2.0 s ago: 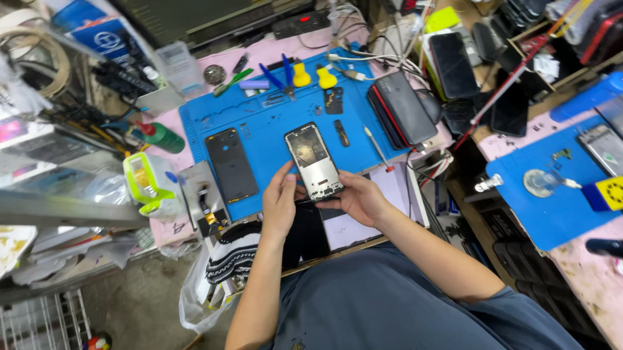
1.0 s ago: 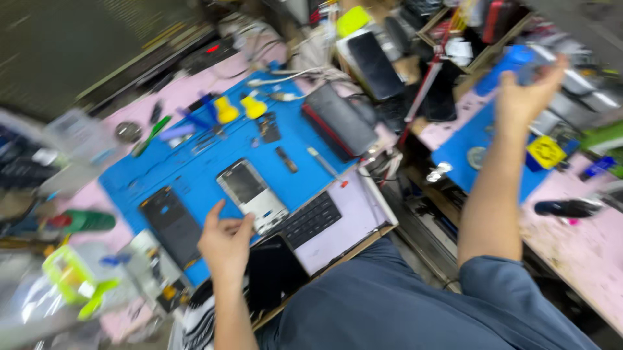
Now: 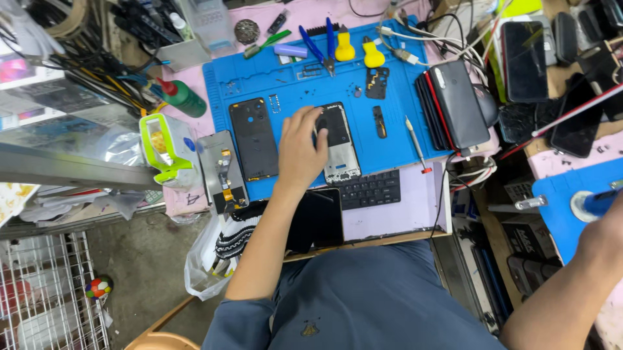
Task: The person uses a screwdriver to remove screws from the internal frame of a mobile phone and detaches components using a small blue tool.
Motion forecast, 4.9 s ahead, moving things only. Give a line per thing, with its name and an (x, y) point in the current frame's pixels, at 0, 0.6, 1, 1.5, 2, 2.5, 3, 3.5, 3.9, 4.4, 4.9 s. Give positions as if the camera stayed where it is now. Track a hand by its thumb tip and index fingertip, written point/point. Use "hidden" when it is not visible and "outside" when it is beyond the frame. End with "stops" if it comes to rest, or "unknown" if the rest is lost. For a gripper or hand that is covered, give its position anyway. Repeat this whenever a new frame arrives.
silver and black phone mid-frame: (337, 143) (340, 148) (342, 149) (348, 162) (349, 163) (349, 164) (348, 164) stops
blue-handled electric screwdriver tool: (602, 202) (387, 228) (386, 225) (396, 230) (395, 230) (395, 230) (396, 229) (391, 253) (394, 258) (414, 268) (409, 256)
left hand: (322, 134)/(318, 111) (329, 139)/(323, 113) (330, 140)/(324, 115) (327, 143)/(328, 121) (336, 145)/(329, 123) (336, 145)/(329, 123) (335, 145)/(333, 125) (339, 204)/(341, 198) (329, 218)/(328, 214) (295, 207)/(297, 205) (339, 227)/(330, 226)
right hand: (605, 206)/(608, 196) (380, 224)/(378, 212) (381, 217)/(374, 212) (390, 225)/(385, 221) (388, 226)/(384, 224) (389, 226)/(384, 218) (391, 227)/(385, 213) (384, 258)/(376, 238) (393, 273)/(383, 243) (408, 282)/(400, 241) (406, 273)/(392, 231)

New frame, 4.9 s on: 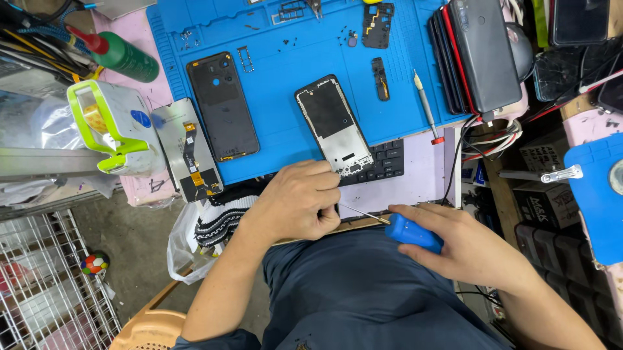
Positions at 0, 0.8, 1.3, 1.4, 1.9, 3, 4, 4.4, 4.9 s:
silver and black phone mid-frame: (334, 126) (334, 126) (334, 126) (334, 126) (334, 126) (326, 126) (323, 135) (320, 144) (329, 185)
blue-handled electric screwdriver tool: (409, 232) (398, 215) (397, 216) (397, 214) (393, 178) (377, 158) (390, 169) (385, 180) (404, 169)
left hand: (327, 205)/(315, 206) (325, 200)/(337, 181) (387, 207)/(387, 202) (379, 196)/(381, 188) (234, 9)/(230, 10) (338, 178)/(334, 178) (170, 144)/(165, 143) (303, 173)/(291, 146) (311, 190)/(319, 160)
right hand: (405, 251)/(390, 204) (391, 237)/(386, 191) (387, 233)/(385, 190) (386, 230)/(384, 187) (381, 195)/(386, 166) (351, 157)/(372, 148) (361, 173)/(382, 155) (358, 184)/(379, 166) (381, 169)/(396, 156)

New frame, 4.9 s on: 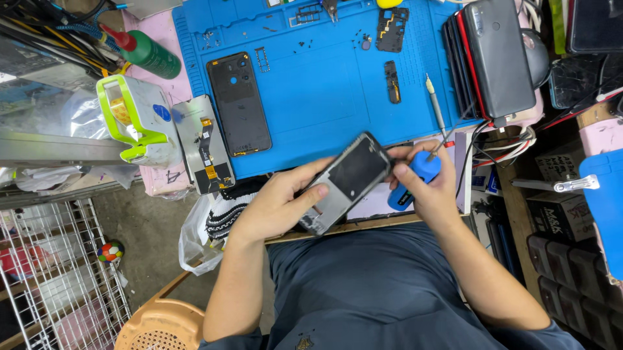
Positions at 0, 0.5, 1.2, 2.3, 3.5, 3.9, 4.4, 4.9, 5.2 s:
silver and black phone mid-frame: (343, 184) (340, 147) (319, 104) (319, 109) (323, 114) (323, 115) (326, 121) (338, 132) (339, 132)
blue-handled electric screwdriver tool: (420, 172) (408, 174) (395, 205) (399, 211) (400, 212) (398, 210) (404, 215) (407, 177) (405, 174)
left hand: (325, 187)/(334, 159) (315, 152)/(289, 105) (318, 117)/(300, 84) (319, 121)/(291, 79) (321, 124)/(281, 77) (322, 125)/(282, 76) (322, 126)/(299, 78) (330, 136)/(327, 91) (329, 138)/(327, 92)
right hand: (396, 171)/(412, 158) (392, 160)/(407, 155) (390, 201)/(382, 184) (388, 213)/(385, 197) (389, 217)/(390, 198) (387, 214)/(387, 196) (393, 221)/(394, 198) (394, 180)/(401, 158) (392, 178)/(399, 157)

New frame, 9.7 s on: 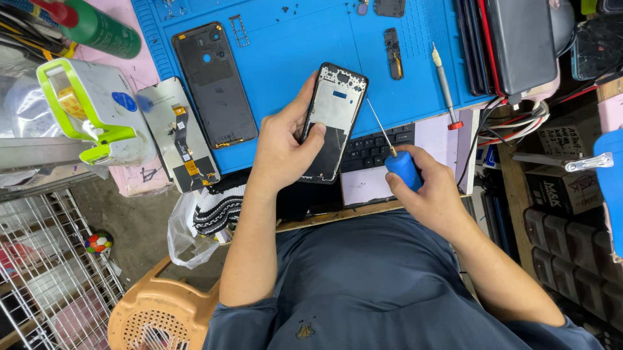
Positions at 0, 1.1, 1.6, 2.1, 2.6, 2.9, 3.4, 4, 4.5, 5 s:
silver and black phone mid-frame: (332, 122) (324, 141) (329, 126) (327, 124) (328, 129) (327, 129) (327, 131) (337, 155) (347, 123) (349, 124)
blue-handled electric screwdriver tool: (404, 170) (409, 174) (413, 167) (411, 163) (407, 161) (408, 161) (417, 159) (409, 166) (391, 160) (384, 149)
left hand: (321, 126)/(315, 74) (319, 138)/(322, 88) (344, 153)/(317, 78) (338, 149)/(321, 79) (341, 153)/(317, 85) (339, 155)/(316, 87) (338, 156)/(316, 87) (324, 140)/(318, 116) (338, 136)/(295, 82) (337, 134)/(311, 83)
right hand: (390, 176)/(396, 150) (395, 180)/(403, 154) (398, 172)/(408, 146) (398, 170)/(407, 142) (394, 167)/(403, 140) (395, 169)/(406, 142) (402, 166)/(413, 140) (396, 174)/(402, 146) (376, 169)/(384, 137) (370, 155)/(381, 125)

